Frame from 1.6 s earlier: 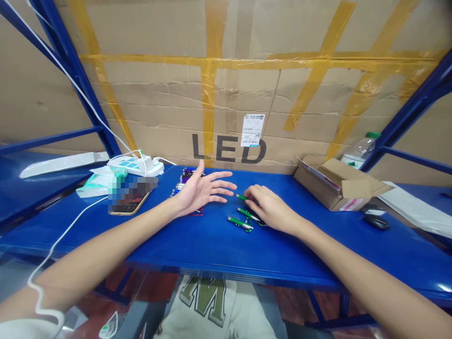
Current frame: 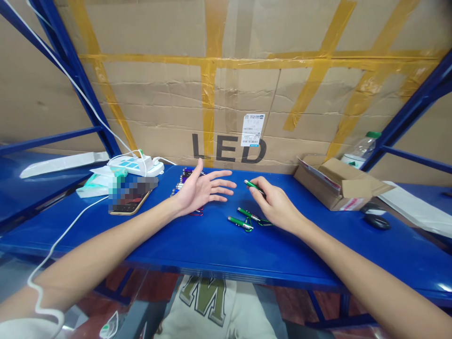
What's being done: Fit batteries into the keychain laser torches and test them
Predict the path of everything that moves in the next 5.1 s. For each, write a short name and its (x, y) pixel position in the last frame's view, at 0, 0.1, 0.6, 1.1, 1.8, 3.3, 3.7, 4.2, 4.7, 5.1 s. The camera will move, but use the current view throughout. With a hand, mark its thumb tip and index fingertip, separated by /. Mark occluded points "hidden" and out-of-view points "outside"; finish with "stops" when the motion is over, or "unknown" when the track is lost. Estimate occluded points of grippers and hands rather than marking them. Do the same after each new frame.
green keychain laser torch: (254, 186) (253, 188) (251, 193) (250, 195) (250, 198) (253, 194) (255, 192) (255, 192) (253, 192) (248, 202)
left hand: (203, 157)/(234, 174) (205, 157)/(233, 174) (219, 168)/(231, 178) (215, 165)/(229, 176) (205, 157)/(225, 171) (204, 156)/(229, 173) stops
right hand: (251, 188)/(248, 190) (249, 190)/(247, 192) (248, 194)/(247, 197) (247, 196)/(245, 201) (246, 201)/(245, 205) (250, 197)/(244, 199) (252, 194)/(246, 196) (253, 193)/(248, 196) (250, 193)/(245, 194) (248, 202)/(241, 200)

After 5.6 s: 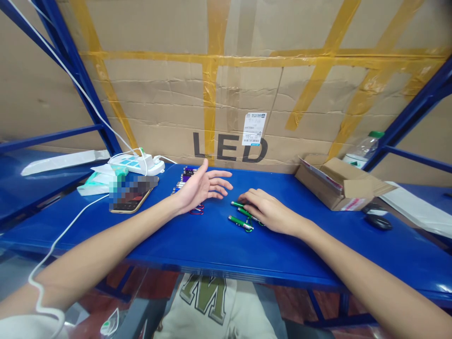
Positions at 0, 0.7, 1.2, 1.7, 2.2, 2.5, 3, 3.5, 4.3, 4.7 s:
green keychain laser torch: (240, 206) (242, 207) (242, 206) (241, 207) (240, 207) (239, 209) (235, 209) (234, 207) (231, 218) (220, 228)
bunch of green keychain torches: (244, 218) (244, 212) (243, 212) (241, 212) (242, 214) (240, 216) (237, 214) (236, 211) (233, 222) (222, 235)
left hand: (209, 156)/(233, 176) (220, 166)/(236, 184) (224, 170)/(236, 184) (235, 197)/(238, 196) (236, 221)/(244, 204) (236, 224)/(242, 208) (234, 218)/(238, 210) (233, 215)/(236, 209) (231, 230)/(238, 218) (216, 240)/(226, 230)
right hand: (244, 206)/(237, 206) (238, 217)/(239, 208) (237, 224)/(239, 208) (239, 222)/(238, 205) (242, 202)/(249, 202) (243, 199)/(247, 202) (238, 211)/(243, 205) (238, 217)/(238, 209) (241, 206)/(245, 206) (241, 208)/(244, 206)

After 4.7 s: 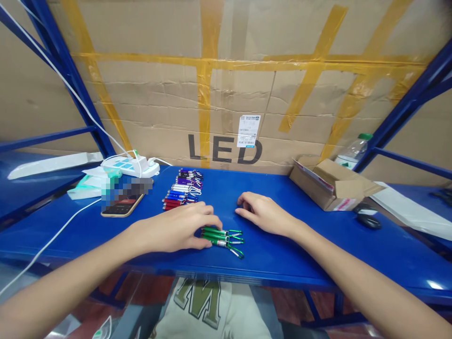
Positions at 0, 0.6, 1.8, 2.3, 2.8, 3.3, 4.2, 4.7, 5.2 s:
green keychain laser torch: (214, 231) (164, 232) (166, 211) hidden hidden hidden hidden hidden hidden
bunch of green keychain torches: (216, 237) (168, 238) (168, 217) (172, 217) (178, 219) (178, 219) (179, 217) (184, 220) (189, 219)
bunch of red, blue and silver keychain torches: (179, 197) (179, 197) (179, 197) (185, 200) (188, 199) (188, 199) (190, 199) (192, 200) (197, 200)
left hand: (211, 243)/(221, 233) (163, 242)/(171, 234) (166, 222)/(174, 199) (177, 222)/(182, 193) (183, 204)/(188, 189) (187, 195)/(187, 184) (191, 193)/(189, 182) (193, 194)/(191, 183) (199, 193)/(196, 183)
right hand: (236, 210)/(239, 207) (236, 210)/(239, 207) (238, 210)/(239, 206) (238, 209)/(241, 206) (239, 208)/(241, 205) (239, 207)/(242, 204) (241, 204)/(244, 201) (243, 200)/(245, 198) (244, 197)/(246, 196)

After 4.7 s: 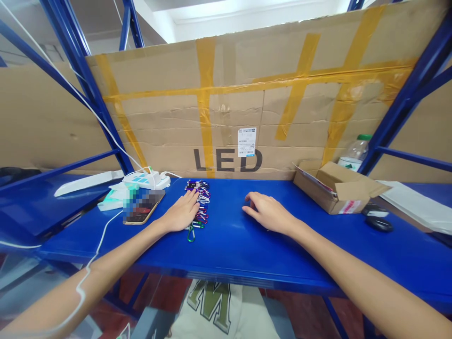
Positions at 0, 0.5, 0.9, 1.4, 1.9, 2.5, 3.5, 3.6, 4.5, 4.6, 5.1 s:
bunch of green keychain torches: (192, 226) (196, 225) (195, 226) (196, 227) (196, 227) (229, 237) (310, 236) (311, 236) (296, 232) stops
bunch of red, blue and silver keychain torches: (199, 208) (203, 208) (203, 209) (203, 210) (203, 210) (232, 217) (300, 216) (300, 215) (289, 210) stops
bunch of purple and black keychain torches: (197, 186) (197, 186) (197, 186) (197, 186) (197, 186) (197, 186) (197, 186) (197, 186) (203, 188) (203, 188) (233, 189)
left hand: (200, 202)/(199, 193) (205, 201)/(203, 192) (204, 202)/(202, 193) (202, 214)/(203, 197) (203, 210)/(202, 196) (232, 214)/(228, 201) (303, 213)/(285, 199) (303, 213)/(285, 199) (209, 193)/(203, 177) (209, 192)/(204, 178) (239, 191)/(230, 181)
right hand: (244, 206)/(247, 204) (246, 203)/(248, 202) (246, 203)/(248, 202) (245, 203)/(249, 202) (245, 203)/(249, 202) (283, 193)/(281, 197) (321, 215)/(316, 216) (319, 214)/(314, 216) stops

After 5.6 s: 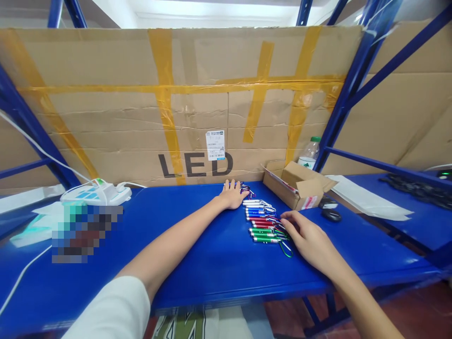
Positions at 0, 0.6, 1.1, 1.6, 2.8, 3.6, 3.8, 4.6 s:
bunch of green keychain torches: (266, 235) (264, 235) (258, 230) (255, 223) (259, 226) stops
bunch of red, blue and silver keychain torches: (260, 214) (258, 214) (252, 211) (245, 207) (233, 210) stops
left hand: (250, 190)/(238, 182) (246, 199)/(236, 181) (222, 204)/(218, 184) (202, 213)/(201, 193) (181, 207)/(173, 212) (166, 199)/(164, 200) (158, 200)/(167, 200) (169, 191)/(169, 200)
right hand: (283, 219)/(281, 221) (256, 241)/(258, 206) (247, 237)/(245, 201) (245, 231)/(239, 198) (211, 229)/(221, 231) (246, 192)/(242, 197) (254, 194)/(244, 192) (248, 196)/(255, 201)

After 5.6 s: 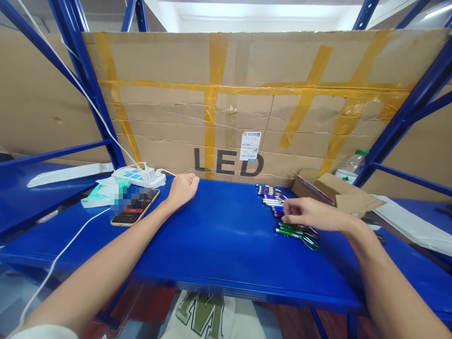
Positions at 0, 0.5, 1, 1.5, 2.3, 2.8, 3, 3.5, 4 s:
bunch of green keychain torches: (292, 230) (289, 229) (288, 230) (287, 229) (237, 216) (236, 206) (233, 206) stops
right hand: (283, 216)/(291, 220) (289, 234)/(290, 225) (288, 234)/(291, 227) (291, 235)/(291, 227) (241, 222)/(243, 216) (238, 211)/(239, 203) (236, 210)/(238, 206) (235, 210)/(241, 206) (246, 209)/(239, 208)

